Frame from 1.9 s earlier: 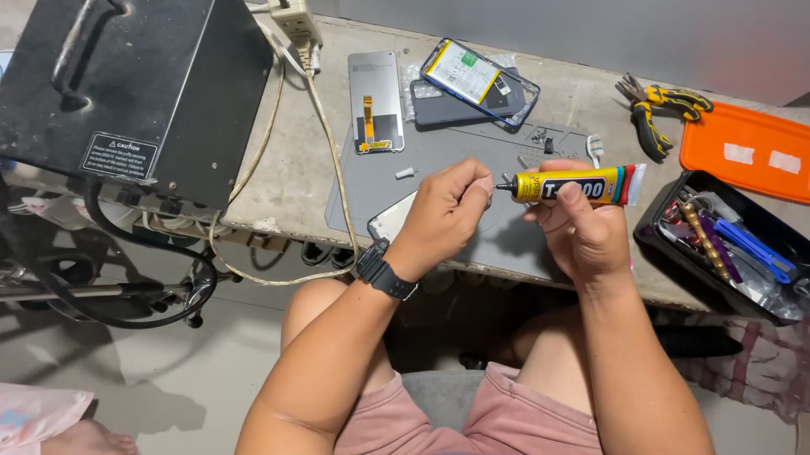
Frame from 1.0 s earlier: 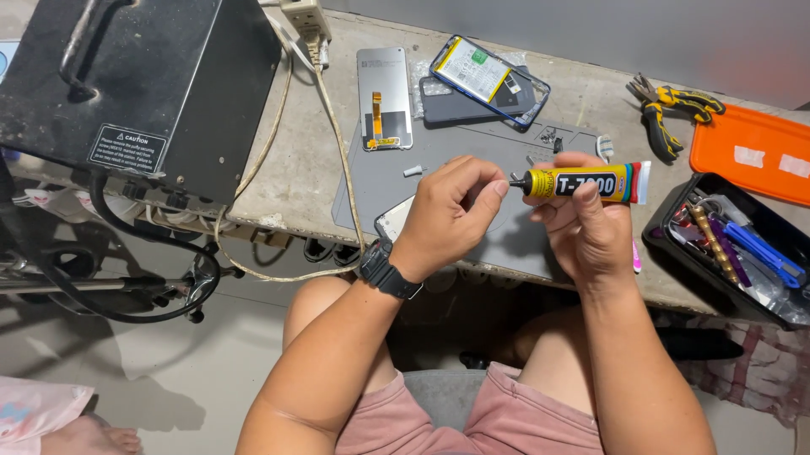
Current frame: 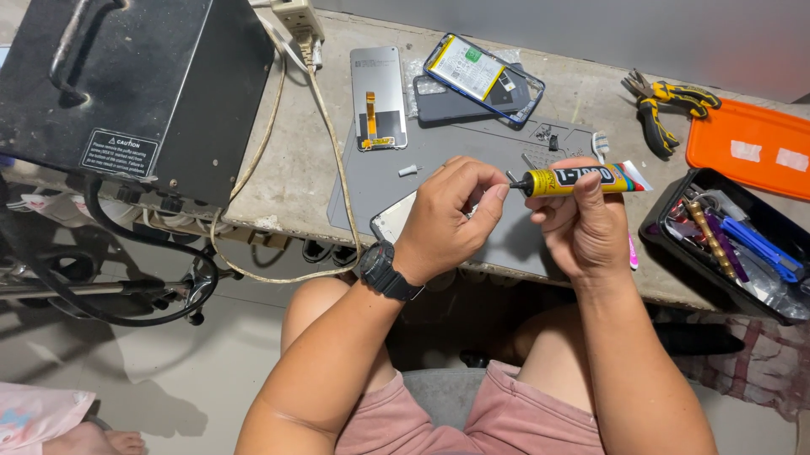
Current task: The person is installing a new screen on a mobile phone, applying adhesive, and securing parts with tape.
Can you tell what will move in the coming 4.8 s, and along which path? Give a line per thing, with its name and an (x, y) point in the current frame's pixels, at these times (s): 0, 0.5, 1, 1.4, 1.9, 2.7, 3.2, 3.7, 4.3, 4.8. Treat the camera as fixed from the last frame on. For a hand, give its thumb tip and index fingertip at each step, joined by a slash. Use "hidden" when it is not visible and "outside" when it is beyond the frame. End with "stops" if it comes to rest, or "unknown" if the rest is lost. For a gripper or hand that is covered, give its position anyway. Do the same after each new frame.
yellow T-7000 glue tube: (583, 181) (576, 184) (575, 183) (579, 181) (581, 176) (580, 165) (607, 181) (604, 183) (622, 178) (581, 191)
white and black phone frame: (400, 217) (400, 217) (400, 217) (400, 217) (400, 217) (400, 217) (400, 217) (463, 203) (489, 218) (507, 232)
left hand: (502, 184)/(506, 188) (488, 181)/(493, 184) (488, 173)/(494, 185) (491, 181)/(490, 188) (349, 119)/(358, 133) (330, 130)/(301, 100) (480, 215)/(469, 153) (473, 219)/(457, 156) (469, 170)/(463, 150) (495, 188)/(489, 175)
right hand: (594, 177)/(562, 171) (578, 183)/(558, 167) (576, 179)/(552, 169) (585, 175)/(558, 167) (581, 170)/(559, 159) (557, 163)/(558, 143) (588, 182)/(592, 158) (587, 187)/(588, 162) (628, 178)/(617, 157) (563, 191)/(579, 169)

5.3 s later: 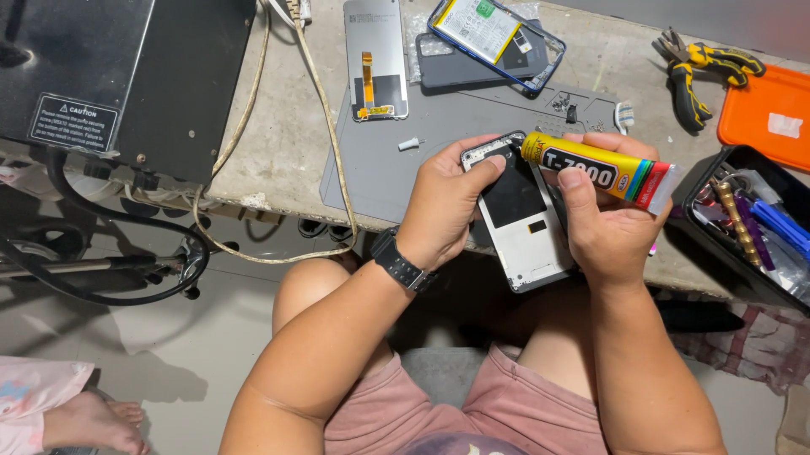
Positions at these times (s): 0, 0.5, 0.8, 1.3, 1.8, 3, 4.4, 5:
white and black phone frame: (519, 212) (523, 207) (523, 202) (523, 200) (523, 201) (529, 204) (547, 212) (543, 210)

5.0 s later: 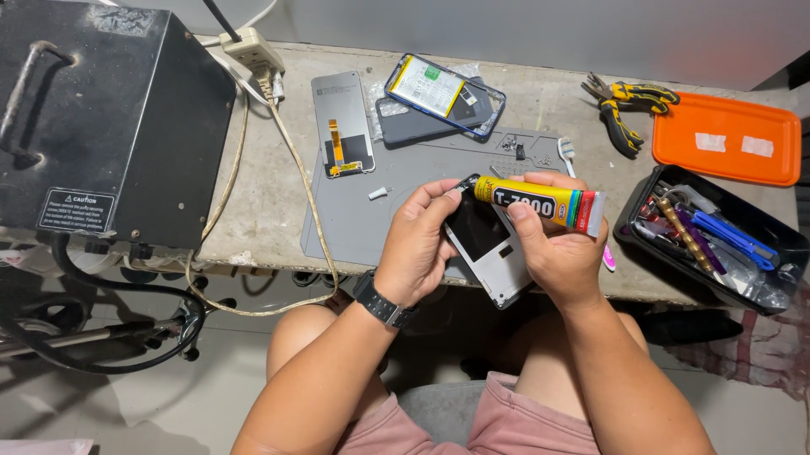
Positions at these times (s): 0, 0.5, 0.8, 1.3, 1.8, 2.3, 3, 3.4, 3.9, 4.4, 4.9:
yellow T-7000 glue tube: (533, 200) (531, 200) (530, 201) (530, 201) (538, 200) (574, 179) (551, 187) stops
white and black phone frame: (487, 241) (487, 241) (487, 242) (488, 242) (491, 242) (497, 253) stops
right hand: (518, 202)/(534, 175) (518, 204)/(534, 177) (517, 203)/(533, 176) (517, 203)/(533, 176) (527, 201)/(541, 176) (581, 181)/(567, 166) (549, 190)/(546, 171) stops

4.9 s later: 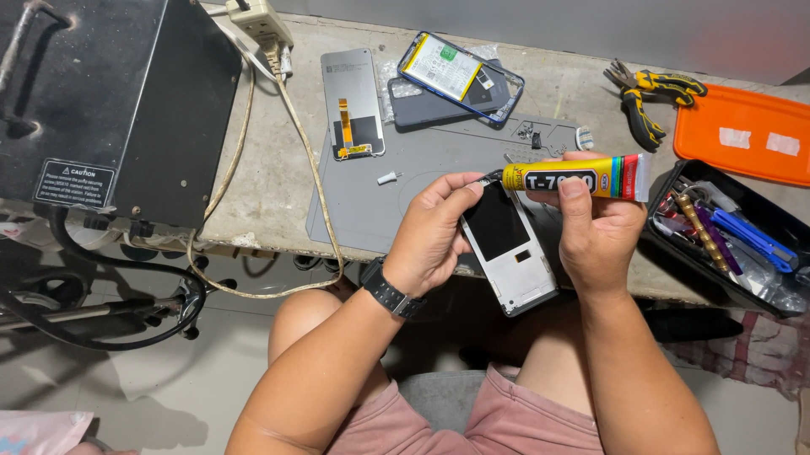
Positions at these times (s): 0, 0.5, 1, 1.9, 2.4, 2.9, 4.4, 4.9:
yellow T-7000 glue tube: (570, 177) (568, 178) (568, 178) (579, 177) (631, 144) (596, 160) (565, 176) (560, 177)
white and black phone frame: (508, 244) (507, 244) (507, 244) (506, 243) (491, 242) (464, 254) (486, 244) (488, 244)
left hand: (476, 190)/(480, 182) (475, 189)/(479, 181) (476, 190)/(480, 182) (475, 189)/(479, 181) (484, 201)/(478, 187) (479, 203)/(494, 199) (484, 200)/(502, 187) (483, 204)/(505, 180)
right hand: (571, 182)/(568, 161) (569, 181)/(566, 161) (567, 183)/(565, 162) (580, 176)/(579, 157) (663, 143)/(626, 129) (602, 168)/(587, 150) (551, 184)/(562, 159) (545, 184)/(558, 158)

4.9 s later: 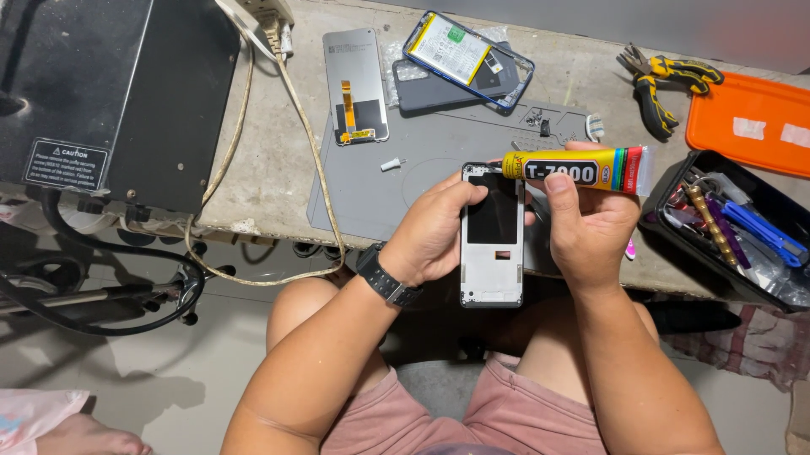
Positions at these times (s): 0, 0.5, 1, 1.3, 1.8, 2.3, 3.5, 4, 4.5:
yellow T-7000 glue tube: (570, 167) (570, 167) (571, 169) (570, 169) (570, 169) (572, 169) (611, 139) (670, 126) (578, 145)
white and black phone frame: (492, 235) (493, 235) (493, 236) (492, 237) (492, 237) (491, 237) (492, 241) (449, 226) (434, 217)
left hand: (488, 194)/(511, 169) (491, 193)/(513, 166) (490, 192)/(514, 163) (489, 192)/(513, 163) (490, 193)/(513, 164) (489, 193)/(512, 163) (491, 199)/(516, 172) (452, 183)/(462, 163) (444, 176)/(427, 139)
right hand: (553, 174)/(567, 147) (559, 175)/(572, 149) (560, 175)/(572, 149) (559, 177)/(572, 152) (557, 178)/(571, 153) (559, 175)/(572, 150) (630, 146)/(604, 140) (707, 139)/(694, 109) (597, 166)/(599, 140)

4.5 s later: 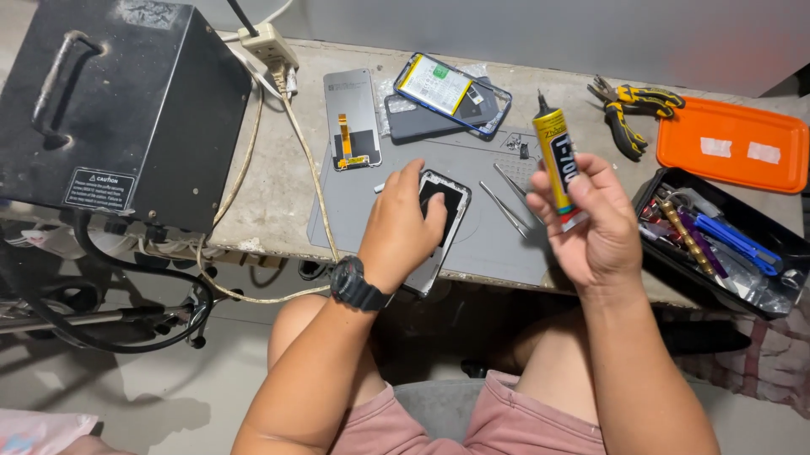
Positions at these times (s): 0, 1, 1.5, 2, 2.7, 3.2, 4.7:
yellow T-7000 glue tube: (558, 164) (376, 196) (313, 192) (343, 208) (401, 227) (407, 225) (413, 219)
white and black phone frame: (428, 233) (426, 252) stops
small white glue cap: (378, 188) hidden hidden hidden (441, 185) (443, 187) (426, 209)
left hand: (437, 196)/(421, 162) (385, 178)/(393, 163) (354, 176)/(336, 200) (376, 196)/(355, 219) (439, 231)/(419, 234) (442, 229)/(428, 230) (437, 227)/(425, 219)
right hand: (576, 183)/(577, 159) (403, 236)/(409, 191) (393, 191)/(383, 194) (401, 178)/(380, 166) (451, 177)/(447, 165) (451, 177)/(447, 165) (440, 202)/(439, 192)

